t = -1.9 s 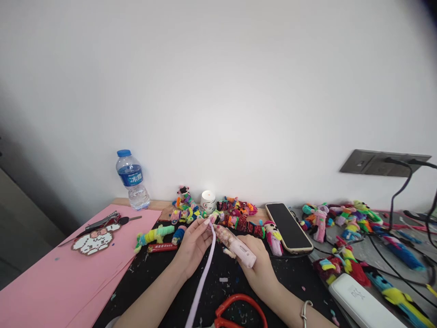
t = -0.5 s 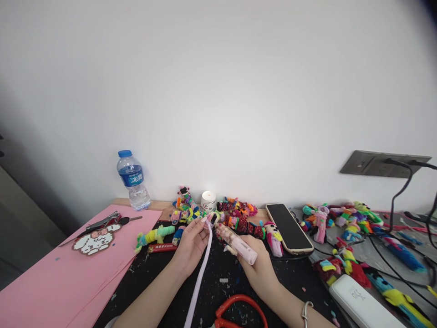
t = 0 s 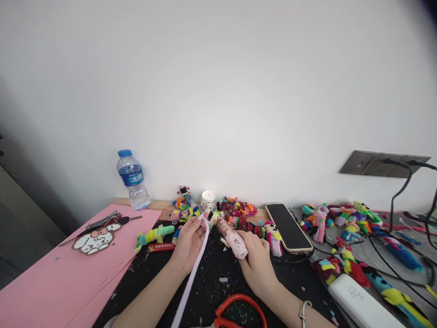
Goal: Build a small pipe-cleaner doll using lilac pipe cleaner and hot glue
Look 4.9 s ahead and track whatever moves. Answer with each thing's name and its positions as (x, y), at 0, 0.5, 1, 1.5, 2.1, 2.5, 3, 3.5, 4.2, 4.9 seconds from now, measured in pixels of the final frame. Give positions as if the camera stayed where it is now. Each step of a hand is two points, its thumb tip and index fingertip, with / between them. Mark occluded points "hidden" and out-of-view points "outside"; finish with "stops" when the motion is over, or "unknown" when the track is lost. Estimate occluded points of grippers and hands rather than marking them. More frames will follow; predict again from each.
pale pink hot glue gun: (234, 240) (225, 251) (227, 260) stops
small doll with lilac pipe cleaner: (204, 218) (214, 225) (226, 238) (229, 240) (231, 244) (231, 244) (231, 244) (231, 242) (231, 242) (234, 246)
left hand: (203, 218)/(201, 219) (216, 227)/(210, 224) (226, 238)/(221, 234) (224, 237)/(223, 233) (226, 237)/(225, 242) (225, 238)/(225, 238) (225, 236)/(224, 238) (229, 241)/(226, 239) (231, 242)/(227, 240) (232, 248)/(230, 245)
right hand: (241, 249)/(233, 236) (239, 262)/(232, 243) (243, 256)/(240, 267) stops

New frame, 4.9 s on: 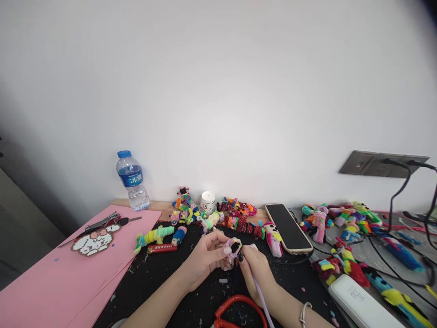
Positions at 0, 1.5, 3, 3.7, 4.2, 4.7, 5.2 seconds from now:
pale pink hot glue gun: (227, 261) (227, 261) (227, 261) (226, 252) (233, 255) (241, 252) (241, 256)
small doll with lilac pipe cleaner: (234, 247) (233, 245) (235, 249) (206, 222) (205, 223) (208, 224) (210, 227)
left hand: (232, 249)/(229, 246) (231, 247)/(228, 245) (233, 252)/(230, 247) (205, 225)/(202, 221) (202, 224)/(201, 220) (203, 228)/(202, 223) (207, 229)/(208, 222)
right hand: (241, 255)/(239, 267) (240, 256)/(238, 266) (241, 258)/(231, 261) (244, 262)/(234, 241) (231, 254)/(230, 240) (236, 251)/(233, 241) (233, 256)/(232, 250)

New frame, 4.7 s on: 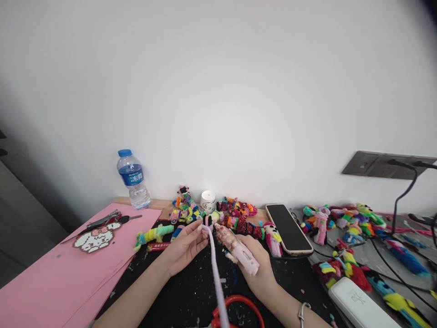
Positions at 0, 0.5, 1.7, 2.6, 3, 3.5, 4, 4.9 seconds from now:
pale pink hot glue gun: (240, 252) (240, 256) (239, 252) (241, 250) (229, 242) (225, 257) stops
small doll with lilac pipe cleaner: (208, 224) (210, 227) (208, 226) (208, 226) (202, 220) (215, 239) (224, 254) (224, 254)
left hand: (203, 228)/(202, 222) (206, 228)/(208, 222) (205, 229)/(207, 219) (205, 229)/(207, 219) (199, 224)/(200, 217) (212, 240)/(215, 229) (220, 257)/(223, 245) (218, 258)/(221, 246)
right hand: (235, 252)/(232, 241) (232, 256)/(231, 250) (236, 256)/(232, 252) (237, 254)/(234, 249) (244, 255)/(234, 234) (234, 269)/(230, 257) (239, 281)/(232, 281) (238, 269)/(232, 275)

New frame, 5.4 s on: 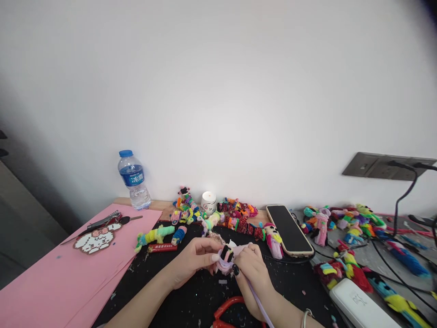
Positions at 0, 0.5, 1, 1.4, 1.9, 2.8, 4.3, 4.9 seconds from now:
small doll with lilac pipe cleaner: (226, 256) (227, 257) (227, 256) (226, 257) (227, 261) (240, 251) (232, 258) (233, 256)
left hand: (219, 257)/(224, 255) (219, 258)/(227, 256) (217, 253)/(229, 256) (225, 267)/(230, 259) (222, 270)/(229, 241) (213, 267)/(223, 237) (217, 263)/(220, 252) (222, 270)/(223, 275)
right hand: (238, 268)/(232, 275) (238, 272)/(231, 276) (237, 271)/(231, 277) (237, 270)/(230, 275) (240, 269)/(228, 256) (248, 247)/(244, 252) (239, 257)/(232, 264) (240, 256)/(232, 259)

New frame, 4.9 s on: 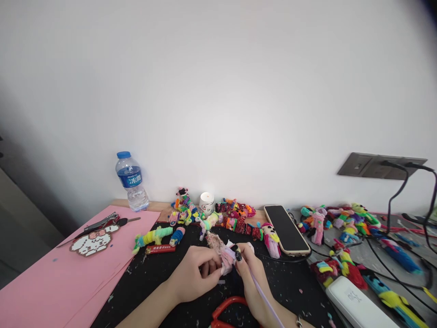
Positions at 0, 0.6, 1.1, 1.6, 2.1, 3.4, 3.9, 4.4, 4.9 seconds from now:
left hand: (221, 270)/(222, 275) (221, 274)/(219, 280) (223, 271)/(220, 280) (223, 272)/(217, 282) (222, 271)/(221, 275) (211, 240)/(210, 247) stops

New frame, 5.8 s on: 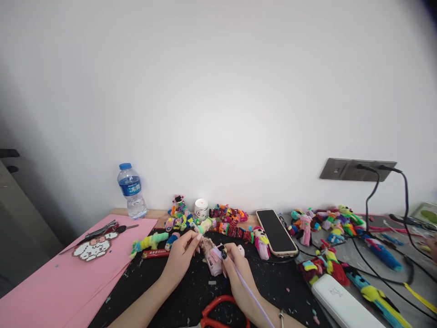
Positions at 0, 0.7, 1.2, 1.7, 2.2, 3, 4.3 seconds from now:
small doll with lilac pipe cleaner: (219, 254) (219, 252) (219, 252) (215, 255) (215, 256) (216, 255) (194, 232)
left hand: (201, 236)/(201, 247) (204, 240)/(203, 250) (209, 245)/(210, 242) (214, 261)/(216, 247) (214, 259)/(216, 249) (211, 257)/(218, 249) (192, 228)/(189, 219)
right hand: (224, 254)/(222, 261) (223, 251)/(219, 259) (224, 251)/(220, 258) (218, 257)/(217, 261) (219, 258)/(218, 255) (222, 257)/(219, 267) (232, 266)/(222, 247)

